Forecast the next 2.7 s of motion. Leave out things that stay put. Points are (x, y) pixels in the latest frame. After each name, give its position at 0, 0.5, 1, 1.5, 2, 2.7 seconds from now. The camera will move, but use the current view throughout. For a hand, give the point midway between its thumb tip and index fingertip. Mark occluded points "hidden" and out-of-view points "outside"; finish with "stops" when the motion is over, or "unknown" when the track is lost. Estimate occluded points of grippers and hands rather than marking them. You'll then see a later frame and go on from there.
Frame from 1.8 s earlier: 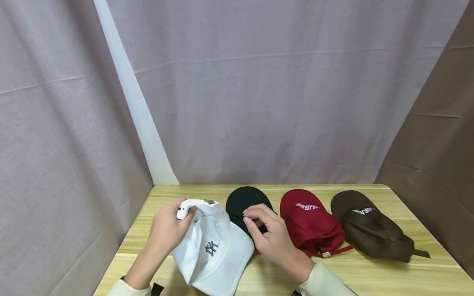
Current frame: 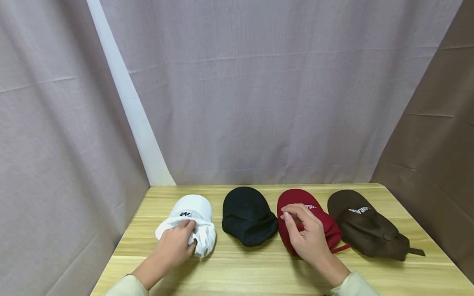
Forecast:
left hand: (202, 234) (206, 233) (206, 240) (207, 225) (210, 220) unknown

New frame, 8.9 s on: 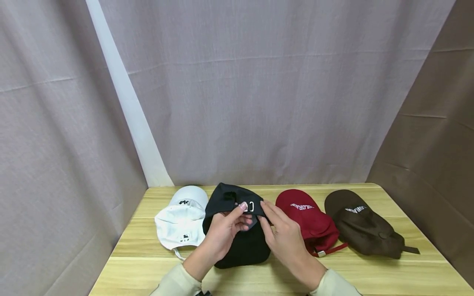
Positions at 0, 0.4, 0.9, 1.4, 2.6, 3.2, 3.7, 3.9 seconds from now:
black baseball cap: (238, 225) (240, 235) (247, 243) (250, 244) (252, 245) (258, 247) (262, 246) (262, 246)
left hand: (256, 207) (264, 228) (259, 217) (258, 211) (255, 211) (260, 212) (264, 215) (264, 214)

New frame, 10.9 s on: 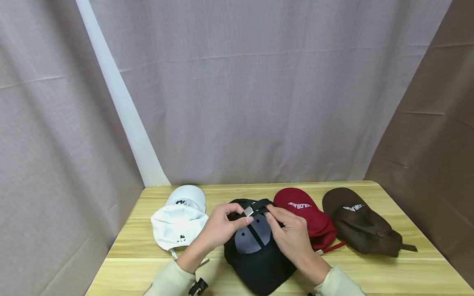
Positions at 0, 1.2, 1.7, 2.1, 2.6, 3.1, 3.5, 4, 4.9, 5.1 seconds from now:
right hand: (273, 208) (269, 212) (270, 212) (268, 211) (268, 209) (265, 208) (262, 214) (260, 216) (265, 207) (264, 208)

